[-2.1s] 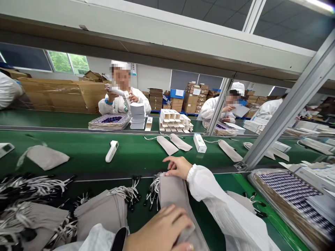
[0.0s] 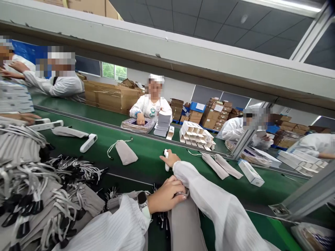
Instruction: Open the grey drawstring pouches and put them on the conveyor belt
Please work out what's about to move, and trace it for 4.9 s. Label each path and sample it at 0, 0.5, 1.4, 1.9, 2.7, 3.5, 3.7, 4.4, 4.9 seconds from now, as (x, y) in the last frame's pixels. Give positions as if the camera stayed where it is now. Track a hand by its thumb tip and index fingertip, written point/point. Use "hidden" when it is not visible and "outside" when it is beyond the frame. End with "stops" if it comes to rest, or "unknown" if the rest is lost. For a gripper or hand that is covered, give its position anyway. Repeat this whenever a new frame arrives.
white digital thermometer: (166, 160) (202, 165) hidden hidden hidden hidden hidden hidden hidden
white digital thermometer: (88, 143) (88, 143) (88, 143) (88, 143) (88, 143) (88, 143) (88, 143) (152, 155) (224, 172)
grey drawstring pouch: (185, 223) (191, 224) (204, 227) (213, 231) (211, 170) stops
grey drawstring pouch: hidden hidden hidden (193, 241) (193, 241) (203, 240) (201, 237) (182, 232) (202, 236)
left hand: (187, 197)/(186, 199) (189, 191)/(188, 196) (189, 189)/(181, 195) (200, 196)/(182, 207) (189, 194)/(192, 182) (188, 190)/(181, 195) (188, 192)/(185, 196) (188, 203)/(193, 199) (190, 192)/(191, 197)
right hand: (162, 158)/(166, 154) (194, 162)/(203, 150) (209, 165)/(204, 173) (218, 162)/(212, 170) (212, 161)/(217, 155) (191, 200)/(192, 200) (194, 196)/(193, 196) (156, 165)/(156, 153) (198, 168)/(203, 151)

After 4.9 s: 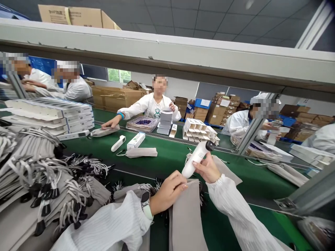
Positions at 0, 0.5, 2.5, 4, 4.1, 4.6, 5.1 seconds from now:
white digital thermometer: (196, 159) (192, 167) hidden hidden hidden hidden hidden
white digital thermometer: (118, 143) (118, 143) (118, 143) (118, 143) (118, 143) (118, 143) (183, 154)
grey drawstring pouch: (187, 218) (195, 214) (208, 165) (224, 173) stops
grey drawstring pouch: hidden hidden (187, 222) (183, 222) (183, 222) (182, 223) (180, 214)
left hand: (187, 184)/(188, 189) (186, 178)/(187, 184) (183, 191)/(185, 192) (174, 184)/(176, 186) (175, 185)/(176, 186) (176, 187)/(175, 188) (186, 186)/(180, 188)
right hand: (195, 162)/(202, 147) (193, 164)/(192, 160) (210, 168)/(213, 165) (179, 188)/(179, 184) (179, 187)/(179, 185) (179, 192)/(184, 192) (180, 160)/(185, 153)

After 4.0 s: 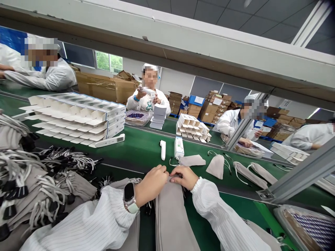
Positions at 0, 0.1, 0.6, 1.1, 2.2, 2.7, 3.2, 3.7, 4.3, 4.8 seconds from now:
white digital thermometer: (163, 149) (163, 149) (163, 149) (177, 149) hidden hidden hidden hidden hidden hidden
white digital thermometer: (109, 142) (109, 142) (109, 142) (109, 142) (109, 142) (109, 142) (109, 142) (157, 154) hidden hidden
grey drawstring pouch: (174, 216) (174, 216) (173, 217) (171, 211) (184, 212) (193, 210) (257, 188) (280, 180) stops
left hand: (166, 179)/(167, 180) (166, 179)/(168, 180) (167, 181)/(167, 183) (178, 180)/(171, 182) (174, 167)/(174, 172) (180, 166)/(180, 180) (173, 179)/(173, 183) (165, 181)/(168, 183) (181, 183)/(178, 187) (178, 168)/(174, 174)
right hand: (170, 182)/(170, 178) (170, 182)/(171, 179) (171, 186)/(175, 186) (173, 154)/(177, 148) (181, 162)/(179, 171) (177, 191)/(171, 182) unknown

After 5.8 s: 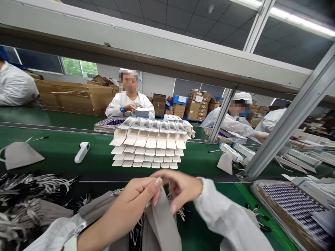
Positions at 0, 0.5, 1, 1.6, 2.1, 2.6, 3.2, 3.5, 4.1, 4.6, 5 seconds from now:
white digital thermometer: (82, 152) (82, 152) (82, 152) (82, 152) (82, 152) (82, 152) (82, 152) (82, 152) (141, 152) (158, 158) (159, 164)
grey drawstring pouch: (164, 220) (222, 148) (209, 159) (227, 161) (227, 161) (227, 161) (227, 161) (227, 161) (227, 161) hidden hidden
grey drawstring pouch: hidden (163, 228) (163, 228) (159, 225) (159, 222) (162, 218) (161, 219) (159, 222) (150, 215) (156, 208) (158, 202)
left hand: (160, 181)/(150, 207) (168, 208)/(171, 182) (159, 201)/(164, 183) (163, 187)/(164, 186) (160, 185)/(163, 184) (160, 184)/(164, 184) (163, 184)/(158, 192) (162, 186)/(161, 193) (162, 186)/(162, 191) (163, 184)/(165, 191) (159, 176)/(161, 181)
right hand: (172, 209)/(155, 184) (230, 136)/(237, 134) (210, 158)/(217, 155) (173, 170)/(170, 162) (166, 181)/(162, 176) (167, 183)/(162, 180) (168, 186)/(166, 189) (170, 185)/(166, 189) (148, 159)/(150, 152) (171, 164)/(180, 144) (167, 171)/(167, 161)

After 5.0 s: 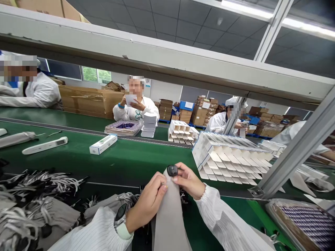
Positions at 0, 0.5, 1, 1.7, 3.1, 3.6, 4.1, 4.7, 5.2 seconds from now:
white digital thermometer: (45, 146) (45, 146) (45, 146) (45, 146) (45, 146) (45, 146) (45, 146) (45, 146) (120, 155)
grey drawstring pouch: (170, 216) (166, 217) (176, 216) (193, 168) (219, 173) stops
grey drawstring pouch: hidden hidden (157, 228) (157, 228) (170, 225) (170, 224) (169, 225) (168, 224) (149, 219)
left hand: (166, 184)/(167, 191) (164, 177)/(165, 185) (167, 194)/(162, 211) (170, 208)/(172, 195) (163, 190)/(168, 188) (163, 191)/(164, 193) (163, 191)/(165, 192) (167, 191)/(164, 197) (168, 195)/(172, 195)
right hand: (174, 180)/(175, 169) (172, 180)/(173, 192) (190, 163)/(191, 173) (195, 161)/(200, 158) (169, 191)/(165, 186) (169, 192)/(167, 186) (169, 193)/(169, 190) (172, 194)/(175, 197) (131, 159)/(130, 154)

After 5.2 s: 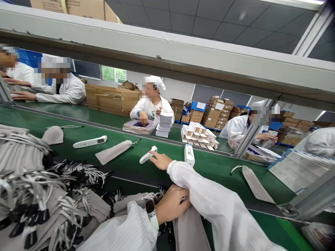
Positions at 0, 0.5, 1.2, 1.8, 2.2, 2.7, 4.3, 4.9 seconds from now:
white digital thermometer: (148, 155) (165, 163) hidden hidden hidden hidden hidden hidden
white digital thermometer: (90, 142) (90, 142) (90, 142) (90, 142) (90, 142) (90, 142) (90, 142) (175, 162)
grey drawstring pouch: (191, 229) (189, 232) (223, 243) (231, 238) (262, 237) (220, 174) (237, 185) (237, 185)
grey drawstring pouch: hidden hidden hidden (201, 242) (201, 242) (201, 242) (193, 235) (189, 235)
left hand: (192, 200)/(197, 201) (192, 203)/(193, 205) (198, 190)/(198, 197) (207, 204)/(195, 218) (198, 184)/(194, 200) (190, 209)/(198, 202) (190, 207)/(192, 203) (188, 206)/(188, 206)
right hand: (151, 158)/(150, 153) (165, 159)/(167, 156) (201, 182)/(198, 191) (222, 165)/(217, 168) (196, 227)/(185, 202) (217, 168)/(223, 160) (156, 168)/(152, 157) (173, 157)/(177, 149)

